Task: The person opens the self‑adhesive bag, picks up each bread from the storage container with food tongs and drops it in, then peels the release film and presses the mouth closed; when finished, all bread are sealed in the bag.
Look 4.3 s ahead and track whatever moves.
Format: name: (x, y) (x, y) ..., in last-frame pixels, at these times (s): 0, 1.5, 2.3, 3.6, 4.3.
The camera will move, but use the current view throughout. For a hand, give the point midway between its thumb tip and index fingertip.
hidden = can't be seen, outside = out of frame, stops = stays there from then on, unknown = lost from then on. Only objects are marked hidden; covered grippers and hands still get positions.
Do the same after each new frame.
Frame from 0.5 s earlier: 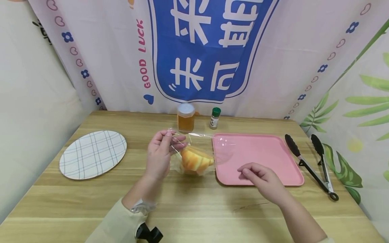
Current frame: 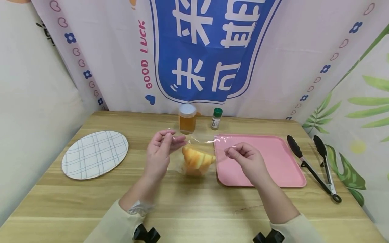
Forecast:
clear plastic bag with bread: (198, 157) (199, 168) (200, 172) (196, 168) (196, 169)
left hand: (168, 133) (166, 143) (167, 148) (169, 144) (180, 147)
right hand: (223, 152) (226, 147) (229, 149) (218, 148) (192, 145)

